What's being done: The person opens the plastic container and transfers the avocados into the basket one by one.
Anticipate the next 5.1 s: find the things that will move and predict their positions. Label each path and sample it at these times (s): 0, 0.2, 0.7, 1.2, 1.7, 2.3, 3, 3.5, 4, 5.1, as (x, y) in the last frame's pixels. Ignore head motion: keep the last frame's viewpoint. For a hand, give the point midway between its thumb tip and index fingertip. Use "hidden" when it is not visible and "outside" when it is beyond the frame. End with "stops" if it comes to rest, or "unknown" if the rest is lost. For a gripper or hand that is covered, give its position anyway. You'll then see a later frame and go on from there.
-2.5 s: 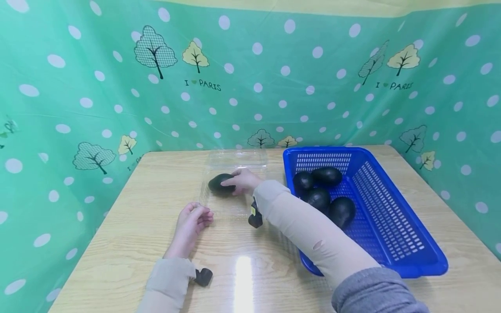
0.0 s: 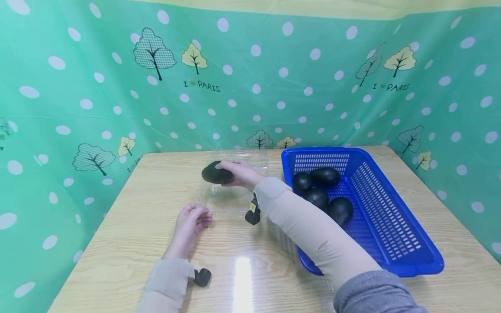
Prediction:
dark green avocado: (217, 173) (216, 170) (217, 162) (228, 153) (243, 152) (267, 154) (297, 164) (309, 175) (319, 189) (323, 210)
right hand: (215, 167) (213, 164) (215, 155) (227, 148) (244, 146) (271, 147) (303, 157) (316, 169) (327, 183) (325, 206)

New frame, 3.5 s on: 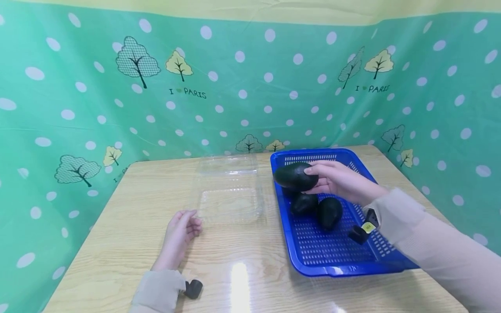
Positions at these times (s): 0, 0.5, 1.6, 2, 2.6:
dark green avocado: (296, 177) (306, 191) (311, 211) (311, 214) hidden
right hand: (302, 171) (313, 185) (312, 207) (310, 210) unknown

